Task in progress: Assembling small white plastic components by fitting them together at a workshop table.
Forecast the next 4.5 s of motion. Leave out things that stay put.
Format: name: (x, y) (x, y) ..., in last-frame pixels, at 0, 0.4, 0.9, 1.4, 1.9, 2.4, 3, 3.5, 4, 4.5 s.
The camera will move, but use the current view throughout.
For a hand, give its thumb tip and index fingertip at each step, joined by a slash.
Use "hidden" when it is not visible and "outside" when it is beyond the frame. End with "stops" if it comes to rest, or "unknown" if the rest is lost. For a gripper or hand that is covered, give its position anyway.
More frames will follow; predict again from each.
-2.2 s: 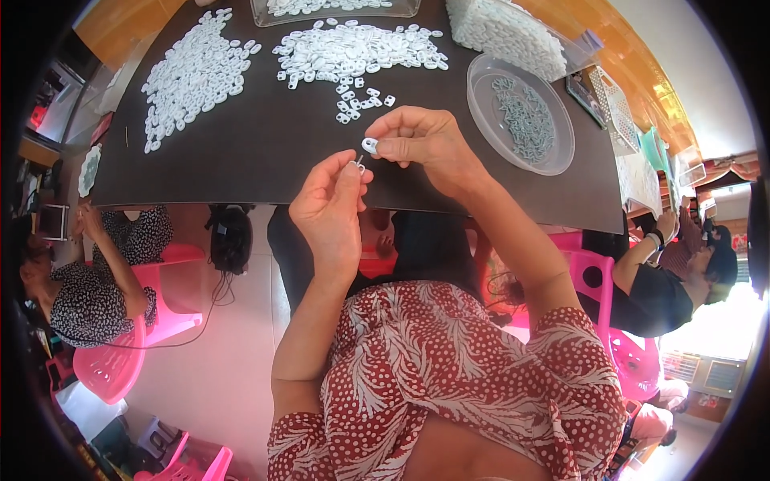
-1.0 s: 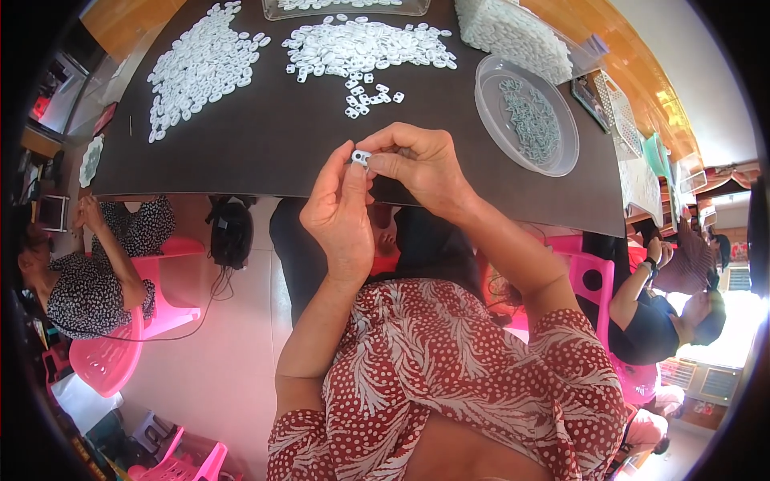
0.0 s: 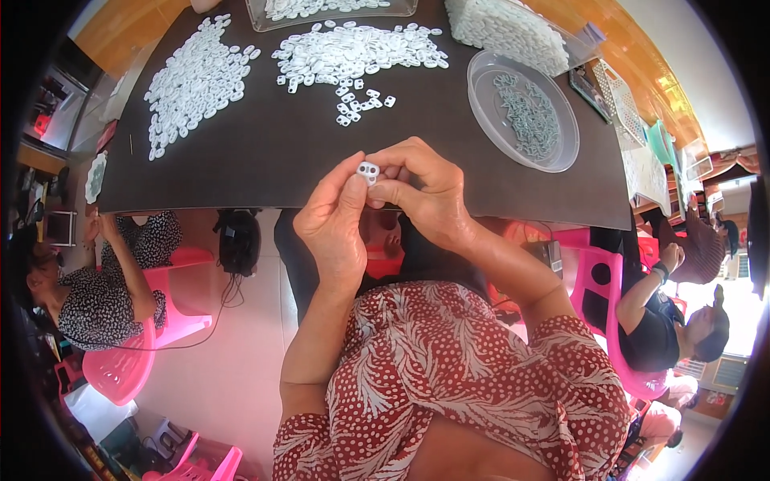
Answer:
white two-hole plastic insert: (368, 170) (366, 176) (358, 185) (359, 187) (361, 191) (367, 188) outside hidden hidden hidden
white oval plastic shell: (369, 179) (367, 186) (362, 193) (360, 193) (361, 195) (367, 191) outside hidden hidden hidden
left hand: (358, 176)/(356, 155) (357, 185)/(355, 165) (348, 192)/(346, 177) (346, 193)/(346, 180) (345, 198)/(348, 187) (354, 190)/(358, 183) (399, 144)/(411, 109) (367, 132)/(359, 94) (350, 121)/(354, 99) (346, 117)/(348, 93)
right hand: (378, 185)/(373, 166) (372, 194)/(370, 170) (369, 199)/(364, 173) (367, 198)/(364, 177) (366, 199)/(367, 178) (369, 194)/(374, 179) outside (464, 11)/(458, 5) (408, 65)/(384, 62) (420, 74)/(403, 68)

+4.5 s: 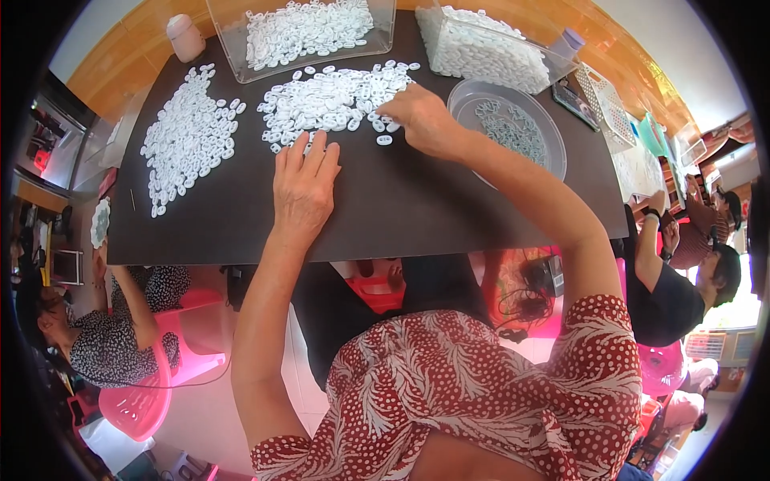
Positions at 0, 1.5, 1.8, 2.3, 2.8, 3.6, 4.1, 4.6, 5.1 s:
left hand: (334, 168)/(333, 145) (392, 191)/(400, 161) (379, 208)/(390, 181) (392, 196)/(404, 175) (402, 188)/(409, 165) (401, 182)/(416, 171) (403, 199)/(412, 193) (407, 210)/(407, 208) (396, 211)/(394, 204)
right hand: (402, 113)/(385, 109) (414, 89)/(410, 86) (414, 104)/(401, 100) (425, 115)/(418, 111) (426, 97)/(422, 93) (503, 124)/(498, 117) (494, 120)/(483, 117) (485, 145)/(482, 141) (488, 142)/(490, 143)

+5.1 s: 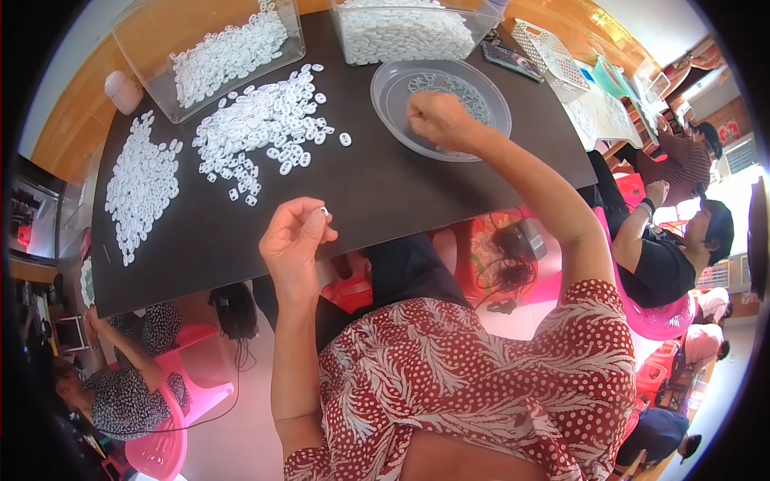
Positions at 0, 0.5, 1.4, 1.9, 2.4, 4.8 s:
white oval plastic shell: (324, 212) (320, 217) (308, 238) (300, 235) (306, 236) (294, 232)
small metal spring: hidden (331, 203) (311, 231) (306, 234) hidden hidden
left hand: (321, 210)/(320, 203) (316, 215)/(313, 207) (310, 240)/(302, 223) (300, 237)/(286, 216) (308, 238)/(295, 217) (294, 230)/(287, 218)
right hand: (416, 118)/(419, 119) (342, 199)/(337, 194) (318, 229)/(316, 220) (315, 231)/(310, 224) (318, 232)/(320, 231) (305, 222)/(298, 219)

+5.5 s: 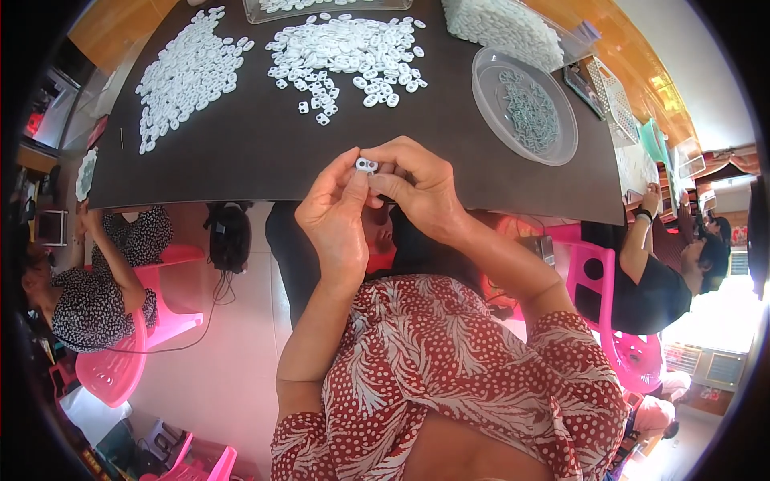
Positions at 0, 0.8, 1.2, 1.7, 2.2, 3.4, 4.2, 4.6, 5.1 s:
white two-hole plastic insert: (366, 164) (371, 173) (370, 178) (368, 176) (374, 186) outside hidden hidden hidden
white oval plastic shell: (367, 173) (373, 182) (373, 184) (371, 183) (376, 192) outside hidden hidden hidden
left hand: (362, 172)/(358, 151) (362, 178)/(363, 161) (365, 183)/(365, 170) (358, 179)/(360, 165) (361, 192)/(366, 177) (425, 100)/(431, 94) (424, 109)/(433, 109) (421, 133)/(413, 130) (416, 144)/(411, 131)
right hand: (377, 177)/(368, 161) (381, 190)/(377, 165) (381, 186)/(373, 165) (380, 185)/(375, 162) (377, 197)/(385, 173) outside (505, 87)/(500, 78) (490, 91)/(494, 90) (501, 92)/(504, 91)

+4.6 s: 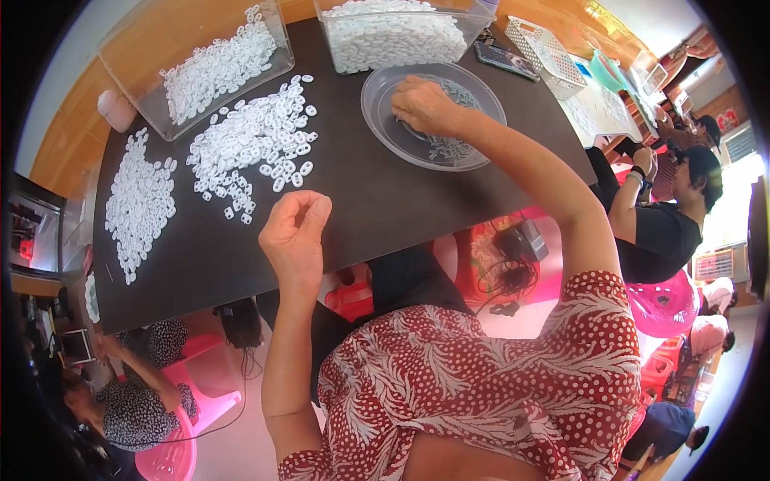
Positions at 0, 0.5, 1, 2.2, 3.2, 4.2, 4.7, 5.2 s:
white two-hole plastic insert: hidden hidden hidden hidden (312, 207) (300, 231) (297, 238) (305, 242)
white oval plastic shell: hidden (321, 212) (322, 225) (313, 245) (296, 239) (296, 246) (299, 245) (303, 247)
small metal spring: hidden hidden hidden (316, 241) (301, 232) (297, 239) hidden hidden
left hand: (325, 201)/(318, 201) (323, 215)/(315, 203) (315, 222)/(315, 213) (311, 246)/(312, 237) (294, 240)/(294, 227) (294, 246)/(294, 236) (298, 246)/(291, 231) (296, 246)/(291, 230)
right hand: (400, 112)/(403, 109) (406, 111)/(409, 108) (364, 186)/(354, 184) (322, 241)/(319, 233) (313, 199)/(309, 200) (301, 226)/(300, 225) (305, 235)/(300, 233) (318, 252)/(303, 236)

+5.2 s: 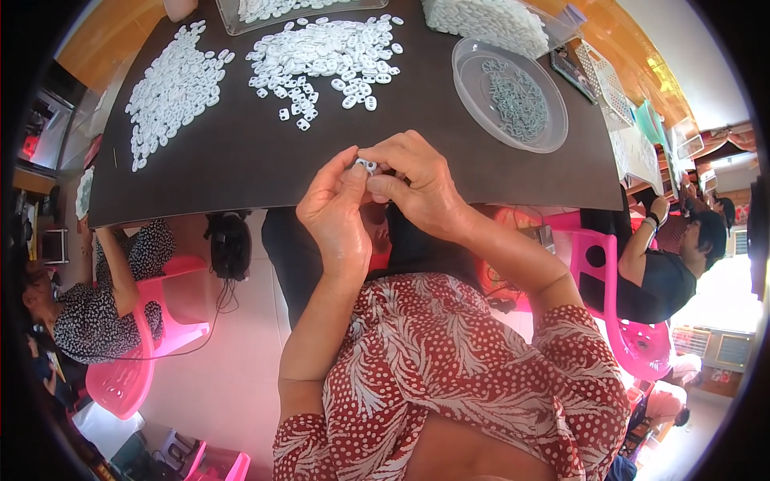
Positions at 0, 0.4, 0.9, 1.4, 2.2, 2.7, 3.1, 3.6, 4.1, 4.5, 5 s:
white two-hole plastic insert: (367, 165) (365, 167) (370, 174) (367, 178) (362, 187) (364, 180) (384, 162) (389, 123) hidden hidden hidden
white oval plastic shell: (363, 170) (368, 176) (371, 184) (369, 186) (363, 192) (366, 186) (385, 166) (388, 126) hidden hidden hidden
left hand: (357, 165)/(355, 149) (357, 170)/(355, 156) (358, 177)/(356, 159) (363, 185)/(360, 162) (352, 197)/(351, 179) (349, 188)/(354, 175) (368, 165)/(372, 157) (382, 118)/(386, 105) (369, 88)/(375, 75) (381, 104)/(398, 86) (366, 94)/(380, 85)
right hand: (377, 179)/(368, 158) (377, 185)/(374, 162) (383, 187)/(382, 166) (380, 192)/(376, 171) (368, 198)/(371, 173) (369, 195)/(374, 172) (387, 170)/(397, 153) (447, 81)/(443, 85) (430, 123)/(429, 113) (438, 126)/(438, 117) outside

